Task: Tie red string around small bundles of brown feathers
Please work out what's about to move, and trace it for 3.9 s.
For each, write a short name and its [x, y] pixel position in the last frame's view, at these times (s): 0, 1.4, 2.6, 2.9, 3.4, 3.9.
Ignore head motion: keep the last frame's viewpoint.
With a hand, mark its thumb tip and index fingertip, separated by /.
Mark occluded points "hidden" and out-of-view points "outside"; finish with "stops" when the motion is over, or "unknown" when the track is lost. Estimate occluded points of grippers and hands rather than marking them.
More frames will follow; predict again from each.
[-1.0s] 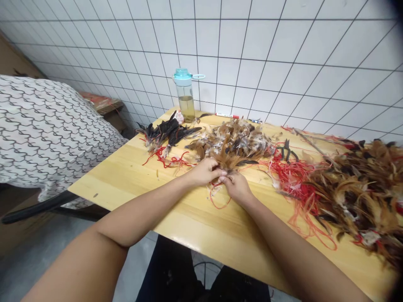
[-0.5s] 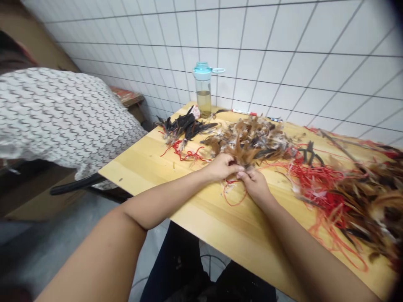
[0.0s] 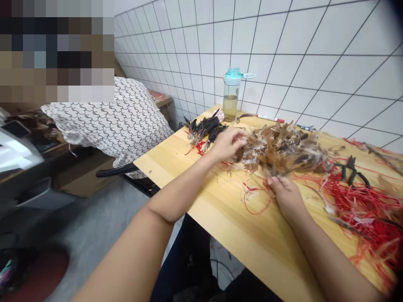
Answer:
small bundle of brown feathers: [273, 161] [282, 160] [278, 163] [276, 164] [275, 166] [254, 179]
left hand: [243, 144]/[246, 139] [216, 131]/[216, 128] [253, 161]/[255, 162] [260, 164]/[262, 163] [267, 179]/[263, 181] [266, 175]/[260, 177]
right hand: [268, 176]/[269, 186] [278, 172]/[273, 182] unknown

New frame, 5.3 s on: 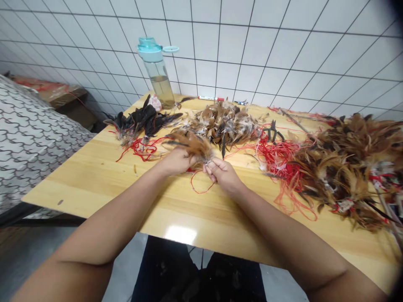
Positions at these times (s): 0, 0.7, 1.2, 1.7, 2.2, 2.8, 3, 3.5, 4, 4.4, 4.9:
small bundle of brown feathers: [198, 148] [216, 141] [216, 157] [195, 156] [210, 143] [210, 144] [207, 142] [211, 143] [213, 145] [206, 145] [208, 148]
left hand: [204, 154]/[201, 162] [213, 157]/[209, 164] [215, 162]/[212, 167] [207, 157]/[203, 161] [210, 155]/[210, 160] [213, 157]/[205, 159] [213, 157]/[206, 157] [209, 155]/[204, 157] [211, 158]/[208, 161] [206, 149]/[202, 151] [206, 150]/[199, 152]
right hand: [205, 160]/[208, 173] [213, 154]/[218, 163] [216, 163]/[213, 165] [206, 163]/[211, 175] [212, 153]/[216, 163] [208, 157]/[212, 172] [209, 155]/[209, 166] [206, 158]/[209, 165] [206, 159]/[211, 166] [206, 157]/[209, 164] [208, 157]/[209, 161]

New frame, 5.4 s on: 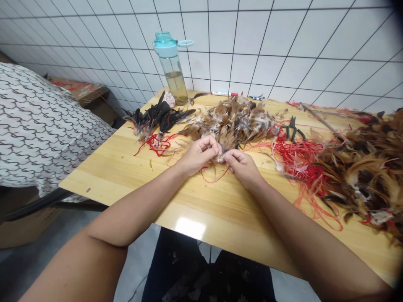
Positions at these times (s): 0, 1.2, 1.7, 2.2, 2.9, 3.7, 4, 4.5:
small bundle of brown feathers: [223, 146] [222, 147] [225, 150] [225, 156] [224, 164] [222, 158] stops
left hand: [222, 150]/[215, 152] [222, 149]/[215, 151] [224, 151]/[217, 154] [229, 160]/[224, 161] [229, 170]/[223, 167] [225, 160]/[223, 159] [223, 160]/[223, 159] [223, 159]/[223, 152]
right hand: [221, 155]/[222, 162] [224, 155]/[226, 155] [227, 149]/[227, 158] [225, 153]/[228, 164] [221, 157]/[219, 164] [221, 162]/[224, 169] [221, 162]/[225, 170] [221, 162]/[221, 168]

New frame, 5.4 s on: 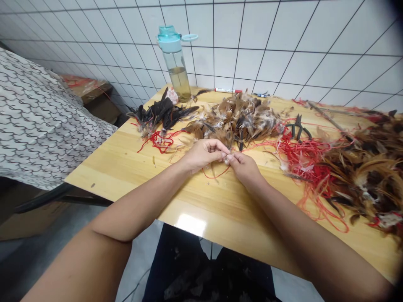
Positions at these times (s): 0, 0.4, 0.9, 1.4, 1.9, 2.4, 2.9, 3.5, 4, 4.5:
small bundle of brown feathers: [224, 149] [224, 149] [224, 157] [228, 157] [228, 155] [228, 157] [228, 160] [228, 160] [227, 160] [226, 153]
right hand: [226, 156]/[227, 164] [228, 156]/[228, 156] [229, 158]/[226, 158] [231, 157]/[229, 156] [231, 156]/[231, 155] [232, 158]/[229, 158] [230, 161]/[227, 160] [232, 157]/[228, 158] [232, 157]/[229, 158] [228, 157]/[226, 162]

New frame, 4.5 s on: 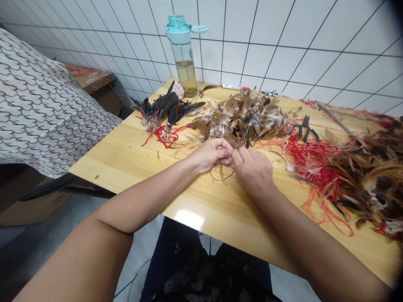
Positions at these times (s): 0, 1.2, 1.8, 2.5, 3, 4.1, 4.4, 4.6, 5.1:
left hand: [234, 154]/[230, 151] [233, 151]/[230, 148] [231, 150]/[231, 150] [233, 149]/[233, 151] [232, 150]/[233, 153] [232, 150]/[235, 152] [231, 150]/[234, 151] [235, 154]/[235, 152] [233, 159]/[236, 159]
right hand: [234, 156]/[231, 160] [236, 154]/[233, 154] [237, 152]/[236, 154] [235, 153]/[234, 155] [236, 152]/[233, 151] [238, 154]/[233, 155] stops

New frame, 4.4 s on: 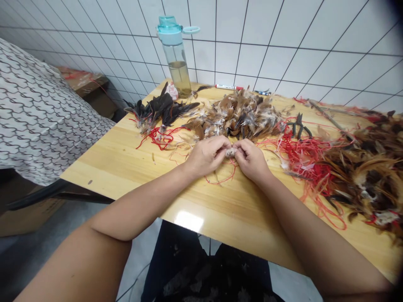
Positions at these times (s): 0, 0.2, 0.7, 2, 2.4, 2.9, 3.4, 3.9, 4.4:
length of red string: [221, 176] [222, 176] [222, 177] [223, 176] [222, 177] [223, 177] [226, 182] [228, 184] [229, 185]
left hand: [226, 150]/[228, 151] [230, 153]/[229, 152] [228, 159]/[230, 159] [224, 155]/[228, 154] [222, 153]/[227, 152] [221, 154]/[226, 153] [221, 157]/[228, 157] [220, 160]/[227, 162] [228, 152]/[229, 150]

